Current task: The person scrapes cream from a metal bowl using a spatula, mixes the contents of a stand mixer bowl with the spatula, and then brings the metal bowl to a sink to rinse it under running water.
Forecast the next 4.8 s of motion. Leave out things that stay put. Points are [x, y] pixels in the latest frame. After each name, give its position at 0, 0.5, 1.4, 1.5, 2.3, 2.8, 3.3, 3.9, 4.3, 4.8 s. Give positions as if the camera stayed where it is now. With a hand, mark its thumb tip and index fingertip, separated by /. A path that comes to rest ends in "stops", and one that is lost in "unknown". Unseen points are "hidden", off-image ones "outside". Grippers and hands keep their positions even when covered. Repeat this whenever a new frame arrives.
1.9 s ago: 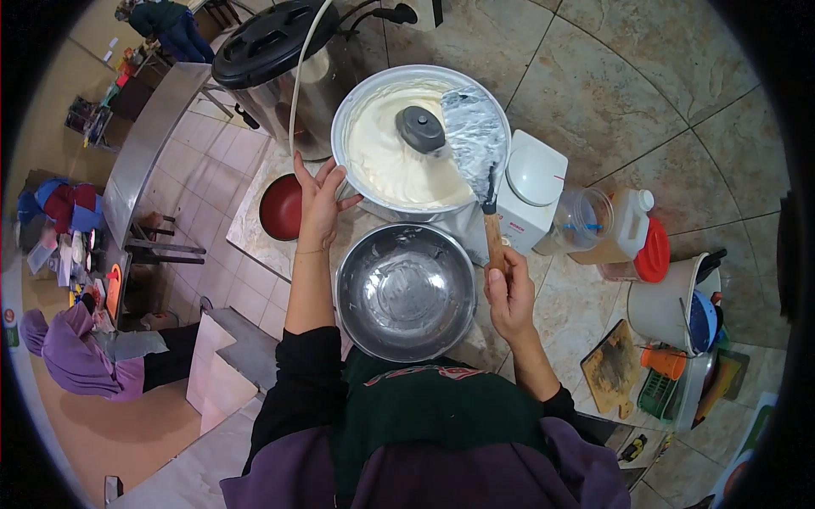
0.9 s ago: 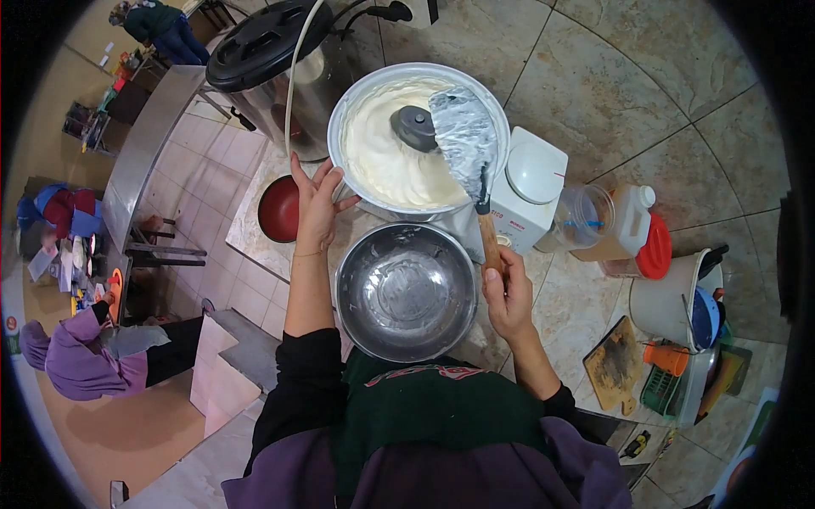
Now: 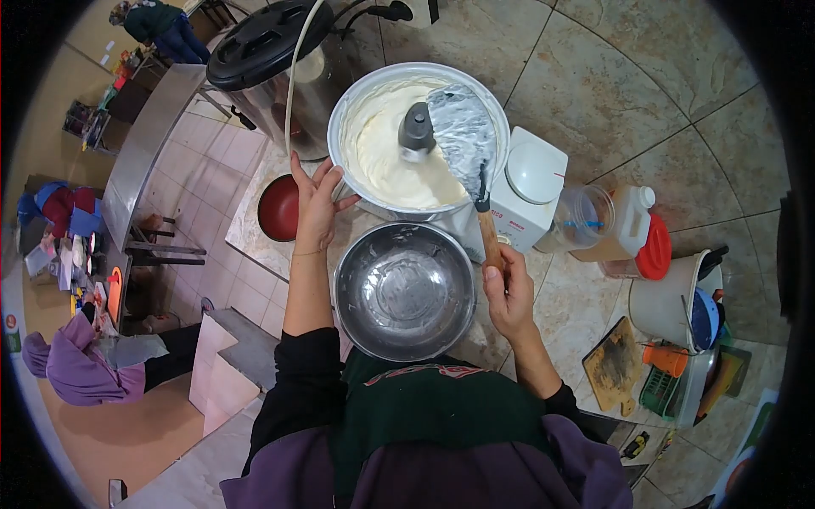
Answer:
spatula with wooden handle: [479, 187] [478, 188] [476, 189] [476, 190] [475, 193] [480, 195] [388, 253] [261, 245] [263, 249] [291, 283]

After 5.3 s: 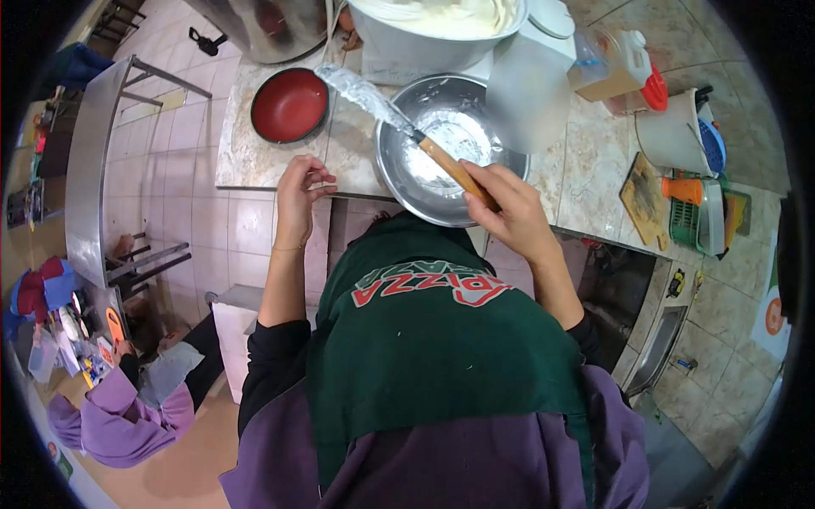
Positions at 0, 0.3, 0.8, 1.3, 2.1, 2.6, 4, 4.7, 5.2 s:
spatula with wooden handle: [409, 130] [421, 127] [432, 121] [431, 115] [305, 110] [273, 84] [260, 80] [321, 87] hidden
large metal bowl: [451, 149] [451, 149] [451, 149] [451, 149] [451, 149] [451, 149] [451, 149] [476, 164] [643, 276]
left hand: [305, 160]/[317, 167] [273, 332]/[393, 283] [209, 278]/[340, 322] [291, 389]/[414, 352] [248, 191]/[277, 195] [235, 204]/[261, 183] [273, 192]/[293, 176] [410, 184]/[410, 157] [629, 266]/[622, 257]
right hand: [470, 198]/[467, 164] [475, 199]/[473, 165] [478, 194]/[478, 161] [478, 185]/[477, 154] [360, 152]/[350, 126] [322, 110]/[311, 88] [323, 120]/[318, 86] [542, 207]/[540, 196] [648, 325]/[650, 316]

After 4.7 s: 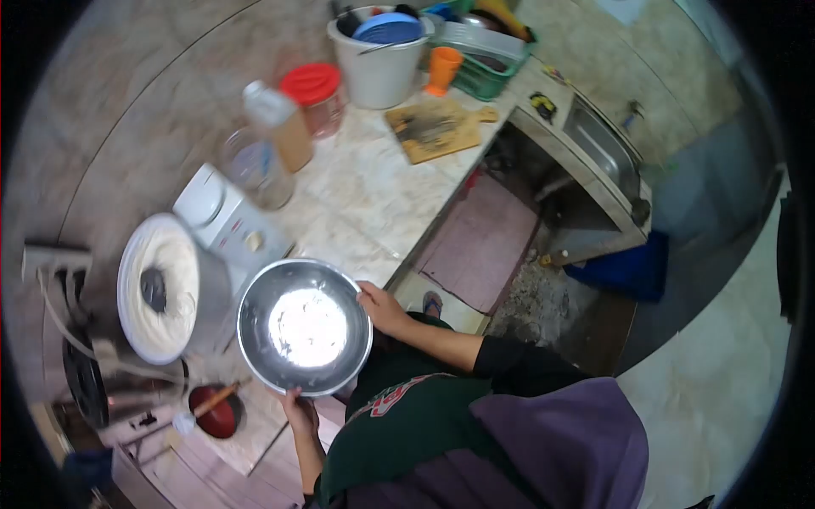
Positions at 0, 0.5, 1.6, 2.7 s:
large metal bowl: [304, 327] [492, 183] [602, 124] [608, 152]
tap handle: [633, 111] [633, 111] [630, 113] [610, 121]
left hand: [294, 388]/[281, 369] [460, 217]/[456, 210] [596, 117]/[587, 114] [609, 144]/[597, 143]
right hand: [359, 293]/[354, 284] [552, 191]/[544, 183] [636, 111]/[639, 112] [655, 157]/[654, 158]

